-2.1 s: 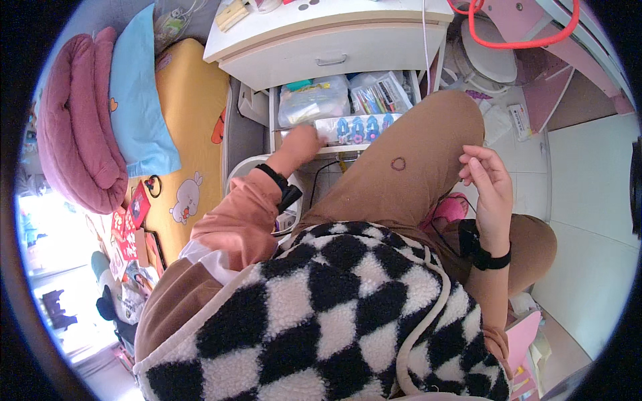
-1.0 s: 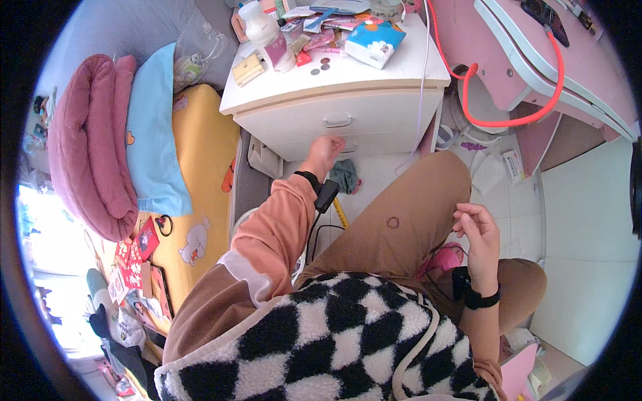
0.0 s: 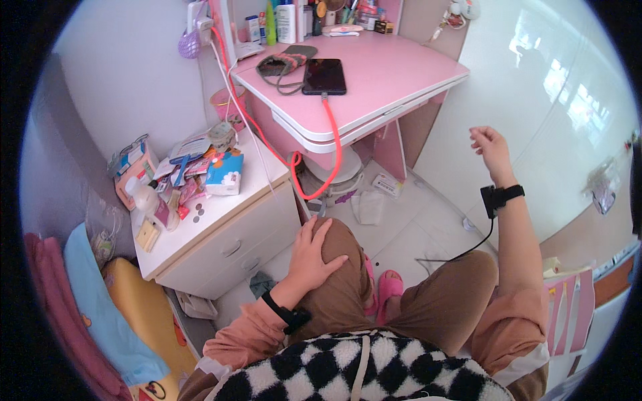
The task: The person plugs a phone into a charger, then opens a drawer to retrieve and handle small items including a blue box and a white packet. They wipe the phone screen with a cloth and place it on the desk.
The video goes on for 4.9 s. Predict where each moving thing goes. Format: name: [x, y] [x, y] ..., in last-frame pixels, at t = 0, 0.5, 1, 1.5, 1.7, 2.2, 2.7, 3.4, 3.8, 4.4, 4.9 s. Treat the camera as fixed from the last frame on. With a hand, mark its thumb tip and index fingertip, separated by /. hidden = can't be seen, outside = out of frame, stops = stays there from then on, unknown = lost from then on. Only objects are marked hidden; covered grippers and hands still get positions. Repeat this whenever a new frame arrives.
white cloth: [367, 208] [367, 208] [367, 208] [367, 208] [367, 208] [373, 231] [430, 210] [517, 84] outside [469, 1] [451, 68]
left hand: [344, 258]/[329, 221] [345, 263]/[350, 237] [354, 247]/[361, 236] [379, 212]/[377, 202] [367, 209]/[367, 197] [362, 216]/[360, 210] [409, 234]/[406, 224] [516, 78]/[499, 73] outside outside [455, 76]/[425, 72]
right hand: [472, 131]/[470, 134] [499, 146]/[492, 151] [439, 164]/[437, 164] [413, 183]/[414, 181] [375, 228]/[370, 224] [373, 235]/[372, 234] [433, 222]/[430, 211] [539, 78]/[533, 64] outside outside [450, 32]/[443, 40]

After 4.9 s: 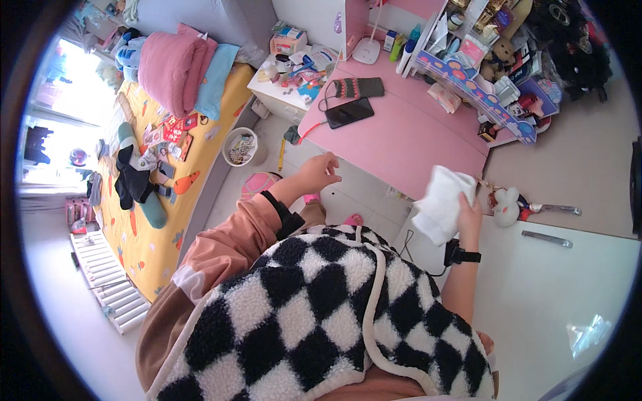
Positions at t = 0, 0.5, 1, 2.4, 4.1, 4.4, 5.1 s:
white cloth: [442, 204] [467, 192] [409, 118] [430, 181] [410, 144] stops
gray and pink knitted pouch: [358, 88] [358, 88] [344, 101] [365, 93] hidden hidden [351, 39]
left hand: [337, 182]/[334, 166] [346, 133]/[349, 97] [336, 141]/[332, 115] [359, 120]/[355, 105] [341, 11]/[347, 10] [363, 0]/outside outside/[375, 5]
right hand: [460, 194]/[461, 190] [459, 193]/[472, 193] [403, 130]/[410, 113] [429, 180]/[439, 169] [424, 172]/[437, 167] [413, 175]/[427, 168] [408, 172]/[418, 161]

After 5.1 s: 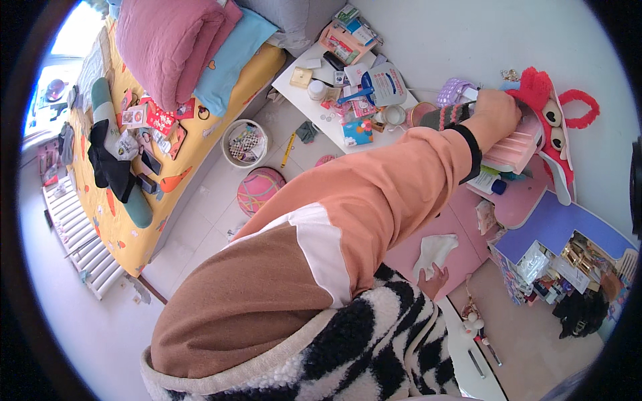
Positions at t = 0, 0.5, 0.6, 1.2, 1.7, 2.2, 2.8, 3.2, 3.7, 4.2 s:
clear pink plastic pouch: [362, 106] [362, 106] [362, 106] [362, 106] [344, 107] [342, 123] [401, 198] [394, 200] [423, 218] [402, 238]
left hand: [514, 112]/[505, 113] [473, 119]/[465, 101] [466, 126]/[459, 99] [347, 114]/[335, 114] [333, 103]/[333, 107] [315, 131]/[317, 134] [365, 198]/[371, 203] [379, 216]/[379, 215] [346, 128]/[344, 128] [336, 111]/[327, 112]
right hand: [422, 272]/[434, 264] [417, 273]/[428, 265] [415, 272]/[426, 264] [407, 269]/[417, 261] [401, 274]/[412, 266] [407, 247]/[414, 236] [393, 214]/[394, 201] [390, 214]/[392, 208] [422, 229]/[422, 226] [402, 251]/[404, 246]

